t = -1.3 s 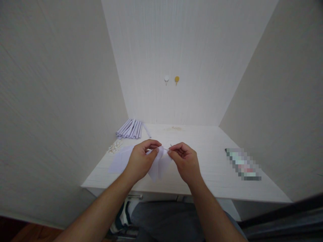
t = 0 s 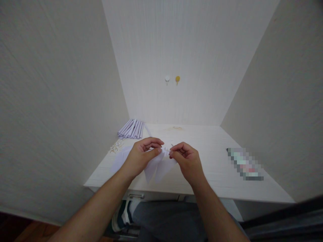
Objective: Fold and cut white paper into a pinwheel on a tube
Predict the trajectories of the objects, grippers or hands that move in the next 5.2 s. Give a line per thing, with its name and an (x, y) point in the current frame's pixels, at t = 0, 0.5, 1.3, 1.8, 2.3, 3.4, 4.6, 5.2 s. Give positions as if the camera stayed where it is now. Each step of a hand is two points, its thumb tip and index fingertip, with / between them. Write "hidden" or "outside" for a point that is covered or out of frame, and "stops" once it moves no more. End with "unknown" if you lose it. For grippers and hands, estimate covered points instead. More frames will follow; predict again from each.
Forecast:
white pinwheel paper: (158, 165) (159, 165) (153, 165) (154, 164) (157, 166) (158, 167) (157, 172) (155, 168)
left hand: (163, 149)/(163, 144) (164, 148)/(163, 149) (164, 151)/(162, 152) (164, 150)/(161, 148) (164, 151)/(164, 151) (164, 149)/(163, 147) (163, 151)/(165, 151) (160, 148)/(163, 148)
right hand: (170, 152)/(172, 152) (170, 152)/(172, 152) (167, 155)/(168, 154) (167, 155)/(169, 153) (168, 156)/(169, 152) (169, 154)/(171, 151) (170, 159)/(170, 154) (169, 155)/(169, 153)

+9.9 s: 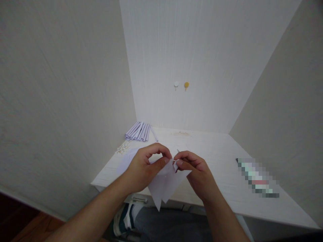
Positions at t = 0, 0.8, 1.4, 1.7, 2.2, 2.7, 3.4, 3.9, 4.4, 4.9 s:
white pinwheel paper: (166, 181) (166, 183) (166, 182) (166, 182) (166, 180) (164, 174) (164, 176) (163, 177) (164, 174) (165, 173)
left hand: (169, 158)/(171, 160) (169, 158)/(172, 160) (165, 155)/(169, 158) (166, 155)/(169, 156) (169, 155)/(171, 157) (165, 155)/(164, 156) (162, 159)/(165, 162) (163, 161)/(166, 163) (162, 159)/(165, 162) (164, 162)/(167, 163)
right hand: (176, 161)/(174, 160) (175, 162)/(174, 162) (174, 160)/(173, 159) (174, 159)/(173, 158) (174, 158)/(173, 158) (172, 159)/(175, 158) (170, 162)/(171, 161) (170, 163)/(169, 162) (170, 162)/(172, 159) (168, 163)/(170, 163)

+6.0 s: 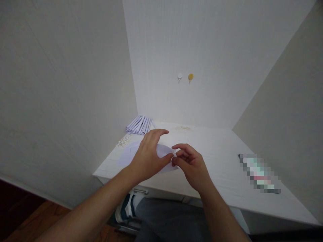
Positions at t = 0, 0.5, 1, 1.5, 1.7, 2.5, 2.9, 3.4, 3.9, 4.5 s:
white pinwheel paper: (165, 153) (166, 146) (164, 154) (166, 148) (166, 147) (165, 160) (165, 163) (165, 163) (165, 167) (165, 167)
left hand: (168, 153)/(169, 135) (165, 147)/(161, 131) (161, 144)/(161, 140) (158, 147)/(164, 141) (157, 150)/(164, 141) (166, 151)/(168, 151) (165, 151)/(171, 152) (167, 151)/(170, 154) (169, 153)/(170, 157) (169, 153)/(171, 157)
right hand: (173, 159)/(173, 150) (174, 156)/(175, 148) (173, 157)/(174, 154) (176, 152)/(176, 151) (171, 156)/(173, 154) (171, 158)/(173, 156) (172, 157)/(173, 154) stops

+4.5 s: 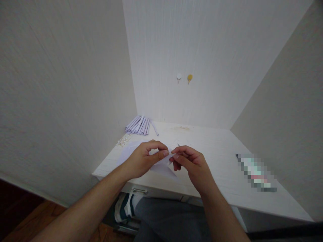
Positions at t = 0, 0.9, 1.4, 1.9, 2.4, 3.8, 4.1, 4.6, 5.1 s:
left hand: (168, 152)/(169, 156) (170, 153)/(168, 159) (169, 151)/(167, 151) (167, 150)/(171, 151) (167, 152)/(171, 153) (161, 155)/(164, 157) (162, 156)/(165, 157) (163, 157)/(165, 157) (160, 159)/(165, 160)
right hand: (174, 155)/(173, 154) (173, 157)/(173, 155) (174, 156)/(174, 154) (174, 156)/(174, 154) (175, 156)/(174, 154) (168, 159)/(172, 160) (168, 159)/(172, 159) (168, 159)/(172, 158) (169, 162)/(170, 160)

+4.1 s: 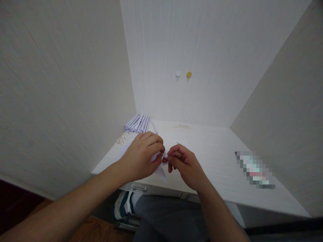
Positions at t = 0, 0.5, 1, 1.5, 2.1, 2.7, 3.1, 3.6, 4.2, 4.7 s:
white pinwheel paper: (160, 165) (159, 163) (158, 163) (158, 161) (157, 160) (159, 151) (167, 143) (169, 143) (171, 148) (170, 149)
left hand: (161, 154)/(163, 155) (161, 155)/(163, 155) (159, 157)/(163, 158) (159, 156)/(165, 155) (153, 154)/(165, 151) (152, 146)/(152, 144) (162, 141)/(163, 141) (169, 137)/(172, 139) (171, 142)/(172, 145) (171, 144)/(172, 146)
right hand: (167, 157)/(171, 157) (167, 157)/(170, 156) (167, 160)/(168, 158) (166, 160)/(169, 155) (165, 163)/(160, 158) (168, 154)/(167, 150) (172, 146)/(171, 144) (174, 140)/(173, 139) (175, 145)/(175, 145) (174, 146)/(173, 145)

